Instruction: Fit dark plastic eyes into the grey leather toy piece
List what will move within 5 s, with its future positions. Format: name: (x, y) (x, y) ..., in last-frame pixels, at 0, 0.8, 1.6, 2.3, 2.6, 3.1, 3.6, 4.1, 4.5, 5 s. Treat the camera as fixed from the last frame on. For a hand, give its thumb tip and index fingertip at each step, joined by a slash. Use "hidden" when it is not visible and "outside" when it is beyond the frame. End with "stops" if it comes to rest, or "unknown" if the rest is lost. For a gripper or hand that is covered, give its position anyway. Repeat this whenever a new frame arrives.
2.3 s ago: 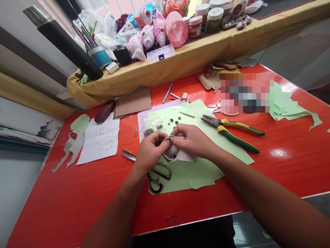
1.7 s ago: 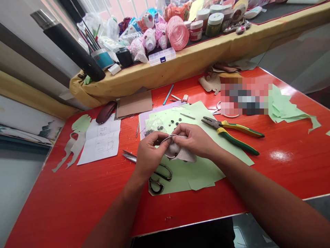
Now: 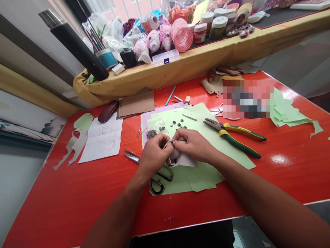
grey leather toy piece: (179, 157) (179, 152) (179, 153) (178, 152) (177, 152) (177, 154) (177, 152) (176, 146) (175, 157) (173, 145)
left hand: (173, 143)/(170, 145) (170, 139)/(169, 139) (171, 140)/(170, 141) (170, 140)/(175, 139) (170, 140)/(173, 139) (170, 143)/(172, 145) (169, 140)/(170, 141) (160, 132)/(164, 130) (161, 136)/(166, 132) (170, 139)/(172, 136)
right hand: (174, 143)/(176, 144) (172, 141)/(171, 140) (174, 140)/(173, 142) (177, 141)/(176, 143) (174, 140)/(174, 144) (175, 143)/(174, 146) (173, 140)/(172, 142) (172, 141)/(172, 143) (177, 125)/(173, 133) (177, 126)/(171, 140)

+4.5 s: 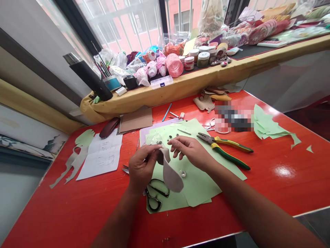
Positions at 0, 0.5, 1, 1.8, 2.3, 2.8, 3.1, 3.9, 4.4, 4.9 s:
grey leather toy piece: (170, 171) (168, 159) (170, 158) (171, 158) (176, 160) (171, 166) (174, 157) (167, 155) stops
left hand: (157, 151)/(161, 147) (165, 153)/(167, 151) (171, 155)/(167, 157) (167, 156)/(169, 158) (170, 159)/(171, 160) (167, 158)/(170, 158) (166, 156)/(168, 154) (157, 145)/(159, 142) (156, 145)/(158, 144) (160, 148)/(165, 145)
right hand: (170, 141)/(169, 148) (170, 142)/(166, 154) (170, 142)/(169, 150) (170, 143)/(169, 145) (171, 140)/(173, 153) (167, 144)/(170, 156) (175, 135)/(172, 148) (172, 139)/(169, 146) (170, 143)/(167, 144) (178, 134)/(169, 141)

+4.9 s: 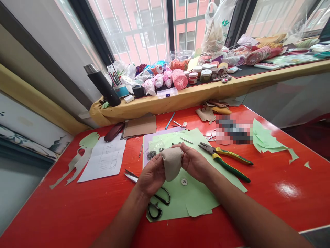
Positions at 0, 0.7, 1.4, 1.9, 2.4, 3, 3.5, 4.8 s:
grey leather toy piece: (172, 162) (171, 162) (170, 162) (163, 154) (169, 159) (180, 166) (178, 170) (177, 165)
left hand: (165, 154)/(169, 151) (162, 153)/(164, 151) (161, 152)/(162, 150) (163, 151)/(161, 147) (164, 152)/(168, 150) (175, 163)/(178, 162) (168, 164)/(171, 155) (175, 163)/(175, 156)
right hand: (182, 142)/(173, 148) (178, 146)/(176, 148) (176, 146)/(175, 151) (169, 160)/(169, 152) (170, 158)/(167, 151) (179, 150)/(175, 149) (176, 158)/(170, 157) (175, 152)/(174, 154)

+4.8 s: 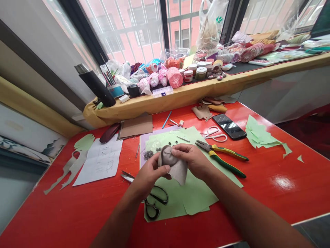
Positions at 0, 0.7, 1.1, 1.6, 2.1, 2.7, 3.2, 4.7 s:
grey leather toy piece: (173, 164) (166, 171) (174, 176) (173, 160) (165, 164) (168, 163) (171, 169) (161, 168)
left hand: (171, 162)/(172, 155) (163, 157)/(169, 152) (162, 154)/(164, 154) (166, 157)/(170, 152) (169, 166)/(166, 152) (170, 166)/(168, 153) (167, 159)/(167, 158) (157, 158)/(155, 158)
right hand: (171, 151)/(170, 153) (174, 153)/(172, 155) (171, 158)/(171, 159) (171, 152)/(170, 154) (170, 153)/(170, 156) (171, 151)/(170, 155) (167, 159)/(167, 162) (167, 166)/(170, 170)

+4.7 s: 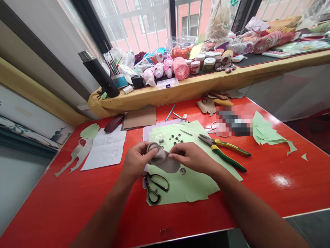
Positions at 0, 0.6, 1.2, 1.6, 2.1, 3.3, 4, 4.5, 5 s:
grey leather toy piece: (164, 158) (155, 152) (165, 162) (165, 163) (165, 163) (169, 167) stops
small round silver metal disc: (183, 171) (178, 163) hidden hidden hidden hidden hidden hidden hidden
left hand: (160, 149)/(158, 149) (151, 144)/(151, 145) (166, 154)/(164, 154) (168, 155)/(166, 157) (168, 155)/(166, 157) (166, 158)/(163, 159) (166, 156)/(163, 159) (166, 156)/(166, 157) (167, 156)/(166, 158)
right hand: (169, 157)/(172, 161) (179, 167)/(179, 166) (168, 150)/(168, 152) (168, 153)/(170, 158) (167, 153)/(169, 156) (165, 156)/(167, 158) stops

